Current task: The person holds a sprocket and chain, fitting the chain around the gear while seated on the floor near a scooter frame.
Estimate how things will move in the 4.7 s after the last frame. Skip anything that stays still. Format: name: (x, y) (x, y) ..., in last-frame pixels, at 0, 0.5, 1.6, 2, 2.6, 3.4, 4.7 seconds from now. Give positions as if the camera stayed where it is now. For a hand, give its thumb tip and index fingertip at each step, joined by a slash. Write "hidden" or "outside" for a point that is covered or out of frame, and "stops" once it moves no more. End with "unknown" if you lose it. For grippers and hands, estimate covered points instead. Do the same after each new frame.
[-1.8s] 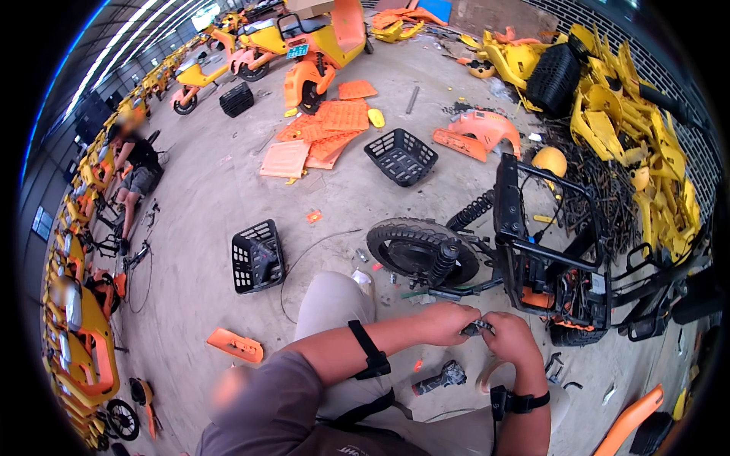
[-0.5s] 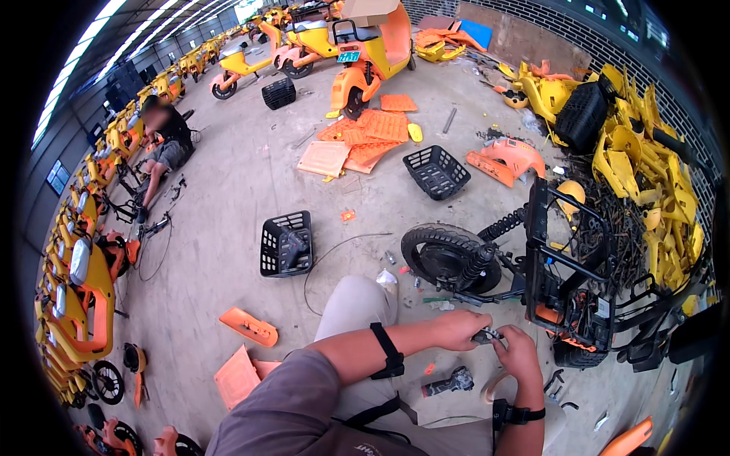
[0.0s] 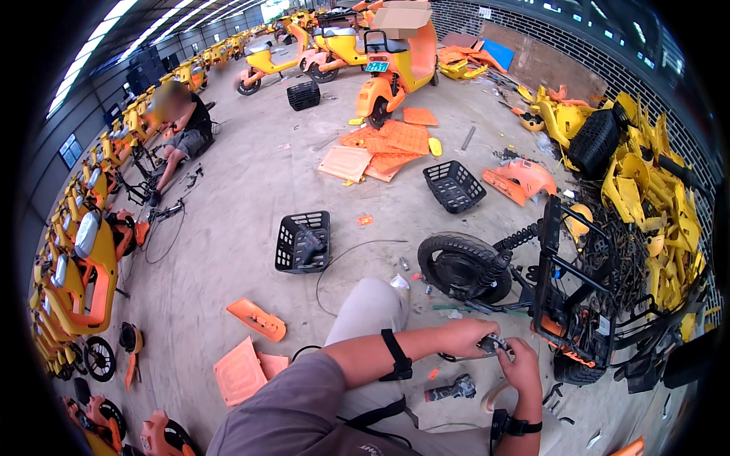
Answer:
metal sprocket with chain: (493, 343) (494, 340) (497, 331) (506, 325) (505, 315) (498, 312) (499, 311)
left hand: (482, 353)/(492, 336) (484, 352)/(497, 333) (487, 340)/(497, 323) (498, 337)/(509, 317) (497, 330)/(504, 304) (497, 324)/(503, 302) (496, 323)/(501, 300)
right hand: (499, 352)/(505, 344) (503, 347)/(509, 338) (505, 342)/(508, 325) (499, 341)/(511, 321) (505, 329)/(518, 310) (501, 329)/(509, 313) (497, 327)/(508, 312)

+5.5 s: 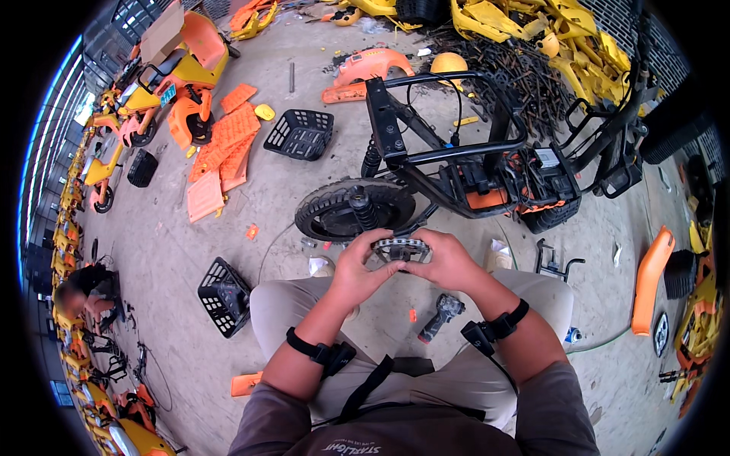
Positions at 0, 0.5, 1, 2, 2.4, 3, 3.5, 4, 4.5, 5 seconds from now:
metal sprocket with chain: (400, 251) (403, 255) (408, 257) (407, 265) (409, 266) (404, 263) (404, 259) (398, 257) (388, 253) (385, 250)
left hand: (401, 266)/(389, 235) (404, 271)/(394, 241) (408, 273)/(404, 244) (406, 278)/(407, 253) (406, 281)/(408, 255) (404, 277)/(402, 252) (405, 274)/(401, 246) (397, 274)/(389, 244) (390, 266)/(383, 237) (390, 262)/(380, 235)
right hand: (407, 267)/(409, 244) (411, 269)/(414, 246) (411, 275)/(416, 253) (441, 252)/(445, 248) (444, 255)/(441, 252) (442, 267)/(444, 264) (413, 301)/(405, 280) (395, 294)/(395, 274) (397, 300)/(398, 283) (395, 302)/(395, 284)

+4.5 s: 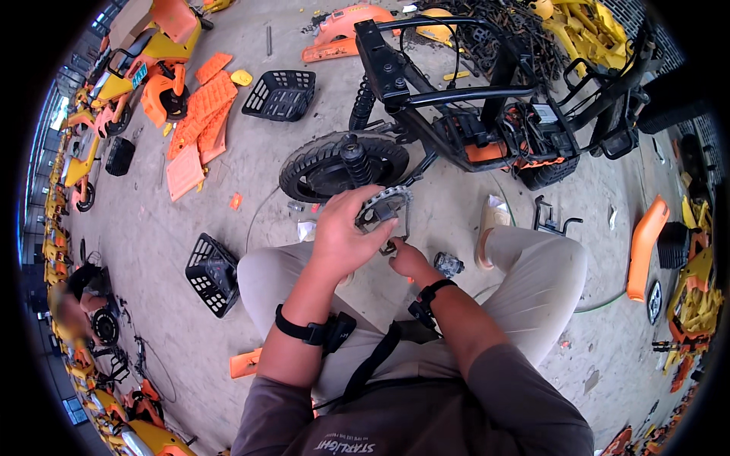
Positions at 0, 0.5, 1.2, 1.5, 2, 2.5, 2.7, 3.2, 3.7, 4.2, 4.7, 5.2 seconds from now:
metal sprocket with chain: (383, 210) (380, 207) (358, 210) (349, 206) (352, 213) (355, 218) (358, 219) (398, 236) (366, 216) (366, 219) (392, 236) (426, 227)
left hand: (391, 223)/(381, 191) (390, 219)/(377, 190) (369, 223)/(359, 192) (357, 219)/(344, 189) (362, 228)/(351, 195) (366, 235)/(356, 200) (368, 235)/(359, 200) (403, 252)/(400, 219) (375, 232)/(369, 200) (375, 234)/(372, 203) (398, 250)/(396, 219) (418, 241)/(418, 211)
right hand: (393, 260)/(393, 243) (391, 263)/(390, 243) (403, 247)/(400, 231) (402, 245)/(401, 228) (399, 245)/(398, 235) (414, 238)/(413, 234) (412, 238)/(411, 236) (407, 243)/(406, 241) (410, 237)/(411, 233) stops

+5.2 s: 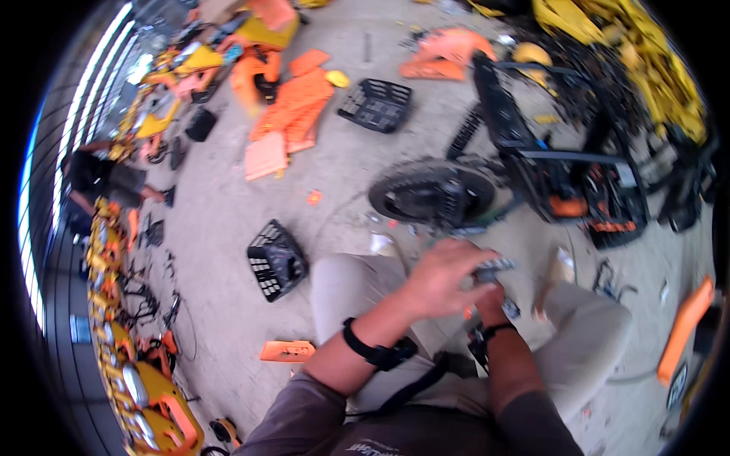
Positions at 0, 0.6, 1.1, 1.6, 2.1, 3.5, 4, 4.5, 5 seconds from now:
metal sprocket with chain: (490, 270) (511, 253) (502, 236) (484, 253) (481, 254) (493, 236) (494, 239) (485, 247) (477, 239)
left hand: (487, 286)/(495, 259) (491, 284)/(502, 255) (484, 270)/(496, 237) (482, 272)/(488, 238) (484, 274)/(482, 235) (501, 264)/(493, 238) (499, 265)/(486, 243) (490, 271)/(481, 246) (483, 260)/(476, 239)
right hand: (473, 276)/(474, 275) (472, 276)/(475, 270) (495, 294)/(506, 292) (530, 268)/(535, 263) (500, 277)/(515, 233) (513, 240)/(514, 236) (512, 241)/(515, 237) (502, 252)/(503, 229) (499, 245)/(480, 256)

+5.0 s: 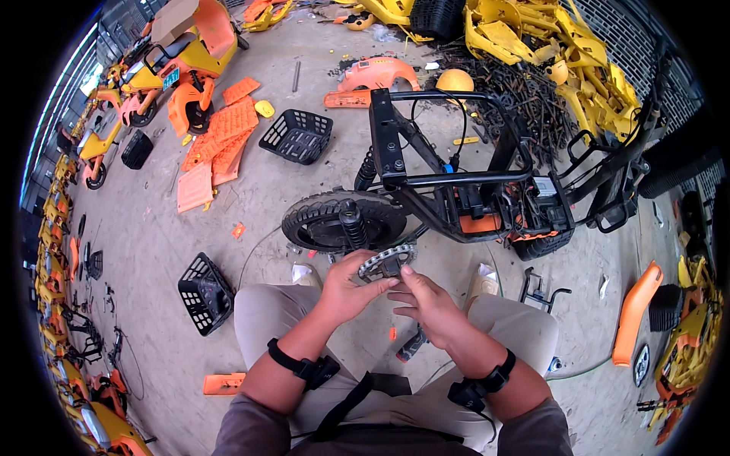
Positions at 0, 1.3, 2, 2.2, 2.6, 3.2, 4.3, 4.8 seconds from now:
metal sprocket with chain: (387, 263) (391, 258) (389, 258) (389, 257) (399, 255) (400, 252) (411, 250) (412, 249)
left hand: (393, 283)/(385, 264) (390, 279)/(384, 257) (395, 274)/(387, 254) (398, 273)/(390, 255) (401, 273)/(395, 256) (403, 269)/(396, 252) (417, 278)/(408, 244) (397, 252)/(403, 228)
right hand: (407, 268)/(394, 279) (394, 249)/(381, 263) (410, 244)/(386, 257) (414, 249)/(394, 258) (409, 252)/(396, 259) (408, 252)/(404, 257) (421, 253)/(416, 250) (412, 262)/(410, 258)

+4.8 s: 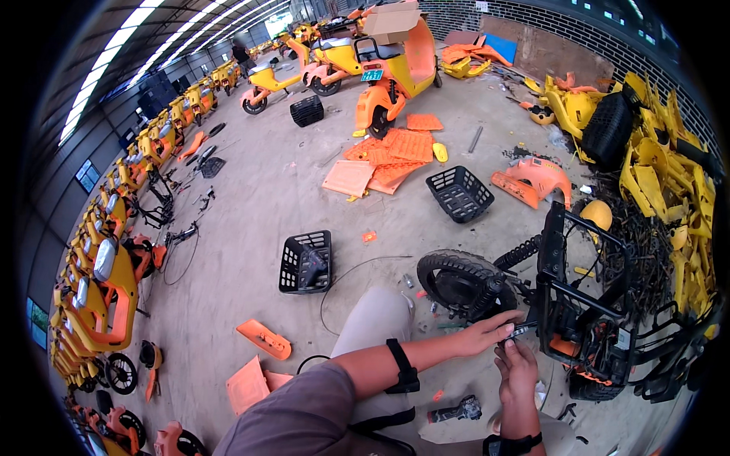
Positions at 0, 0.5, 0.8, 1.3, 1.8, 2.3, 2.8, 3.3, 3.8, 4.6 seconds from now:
metal sprocket with chain: (517, 332) (506, 339) (508, 347) (511, 346) (511, 347) (515, 346) (513, 344) stops
left hand: (509, 327)/(519, 313) (508, 361)/(526, 323) (492, 376)/(525, 319) (493, 374)/(528, 321) stops
right hand: (511, 341)/(509, 339) (509, 348)/(507, 342) (519, 349)/(515, 344) (521, 350)/(518, 344) (521, 350)/(518, 344) (525, 347)/(522, 338) (523, 348)/(520, 337) (525, 343)/(518, 337) stops

